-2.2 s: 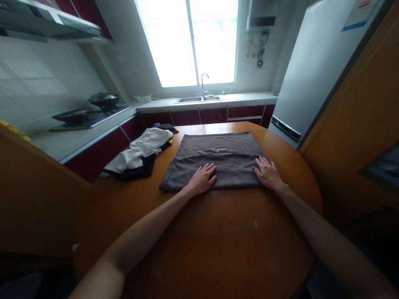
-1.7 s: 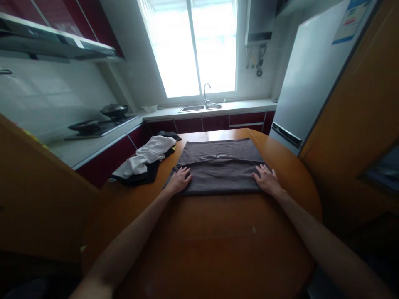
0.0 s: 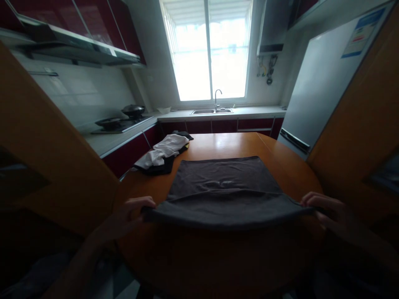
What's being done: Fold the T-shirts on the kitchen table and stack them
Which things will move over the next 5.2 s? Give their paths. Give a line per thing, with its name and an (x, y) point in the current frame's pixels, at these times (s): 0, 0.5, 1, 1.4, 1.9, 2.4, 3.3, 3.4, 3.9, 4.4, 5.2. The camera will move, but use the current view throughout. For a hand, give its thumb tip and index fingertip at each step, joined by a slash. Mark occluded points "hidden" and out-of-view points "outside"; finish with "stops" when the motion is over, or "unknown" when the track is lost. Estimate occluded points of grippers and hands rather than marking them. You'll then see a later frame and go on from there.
dark gray T-shirt: (223, 191) (222, 185) (221, 180) stops
left hand: (147, 214)/(154, 210) (157, 168)/(160, 166) (172, 164)/(172, 164) (176, 166)/(175, 166) (202, 173)/(202, 165) unknown
right hand: (312, 210)/(308, 212) (281, 158)/(277, 160) (260, 158)/(260, 158) (255, 157)/(256, 157) (231, 169)/(233, 162) (236, 169)/(238, 161) (225, 176)/(225, 168) (225, 175)/(226, 168) (226, 175)/(225, 167) (217, 185)/(217, 174) (233, 168)/(233, 160)

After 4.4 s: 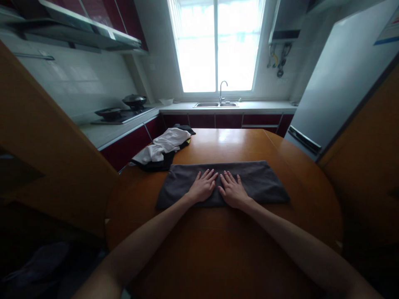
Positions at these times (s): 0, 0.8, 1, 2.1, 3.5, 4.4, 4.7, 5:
dark gray T-shirt: (219, 182) (219, 182) (219, 182) (216, 184) (215, 184) (250, 180) (251, 179) (238, 179)
left hand: (214, 182)/(218, 174) (206, 172)/(204, 165) (206, 174)/(204, 167) (174, 171)/(172, 165) (179, 167)/(177, 165) (225, 195)/(229, 188) (228, 204)/(233, 205) (218, 190)/(224, 192)
right hand: (218, 186)/(220, 175) (237, 169)/(237, 159) (232, 175)/(233, 166) unknown

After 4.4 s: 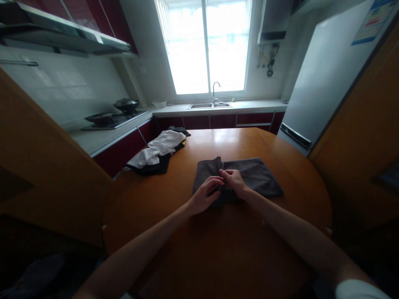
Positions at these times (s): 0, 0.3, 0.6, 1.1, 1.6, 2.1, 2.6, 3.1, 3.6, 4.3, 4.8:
dark gray T-shirt: (244, 176) (245, 176) (233, 176) (248, 175) (251, 177) (251, 174) (249, 177) stops
left hand: (221, 193)/(225, 186) (225, 201)/(229, 202) (215, 188)/(221, 189) (225, 199)/(232, 191) (225, 200)/(236, 195) (223, 198)/(231, 195) (229, 169)/(233, 165) (230, 171)/(230, 163) (226, 194)/(245, 184) (234, 163)/(230, 157) (247, 179)/(247, 169)
right hand: (219, 170)/(221, 176) (221, 172)/(222, 178) (234, 160)/(232, 162) (261, 159)/(261, 161) (264, 164)/(263, 162) (261, 156)/(262, 149) (252, 156)/(250, 150) (250, 160)/(254, 153) stops

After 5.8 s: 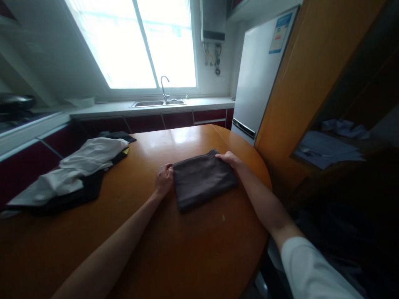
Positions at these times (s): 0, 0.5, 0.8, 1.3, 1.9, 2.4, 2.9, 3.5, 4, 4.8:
dark gray T-shirt: (203, 179) (202, 179) (213, 169) (238, 151) stops
left hand: (171, 167)/(173, 164) (172, 167)/(172, 164) (171, 167)/(170, 163) (173, 169)/(171, 165) (174, 169)/(172, 165) (174, 169)/(172, 165) (176, 171)/(174, 165) (176, 171)/(174, 165) (177, 172)/(176, 166) (183, 177)/(183, 175)
right hand: (215, 156)/(218, 159) (214, 153)/(217, 155) (224, 149)/(225, 148) (245, 137)/(246, 136) (250, 135)/(251, 134) (230, 141)/(237, 137) (234, 138)/(241, 136) (201, 151)/(204, 144) (188, 168)/(192, 162) (192, 170)/(194, 164)

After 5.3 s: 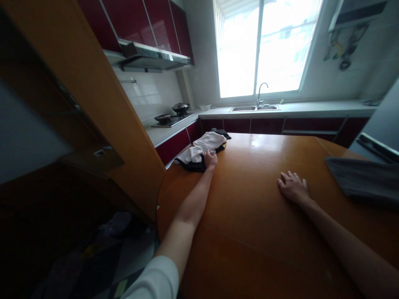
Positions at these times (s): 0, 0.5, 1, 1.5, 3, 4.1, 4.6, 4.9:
white T-shirt: (202, 146) (203, 146) (203, 145) (208, 144) (259, 165) (266, 170) (287, 166) (286, 164)
left hand: (217, 153)/(213, 147) (216, 151)/(210, 147) (216, 149)/(211, 144) (243, 149)/(241, 137) (261, 175)/(263, 167) (252, 168)/(248, 161) (262, 159)/(260, 150) (272, 178)/(270, 176)
right hand: (279, 179)/(282, 174) (279, 179)/(282, 174) (279, 179)/(282, 174) (278, 179)/(281, 174) (321, 167)/(318, 168) (286, 187)/(286, 193) (313, 177)/(311, 177) (304, 177)/(301, 172)

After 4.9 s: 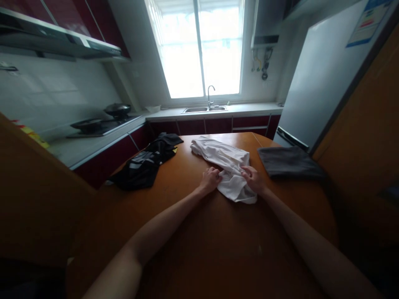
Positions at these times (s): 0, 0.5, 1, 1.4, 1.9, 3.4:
white T-shirt: (228, 164) (213, 168) (212, 173) (209, 173) (212, 173) (208, 171)
left hand: (221, 178)/(219, 176) (176, 172)/(174, 168) (169, 180)/(168, 181) (160, 184)/(159, 178) (185, 198)/(188, 192) (175, 198)/(182, 193)
right hand: (242, 172)/(241, 167) (236, 176)/(235, 178) (242, 168)/(244, 165) (247, 173)/(248, 167) (263, 169)/(262, 169) (240, 177)/(240, 177)

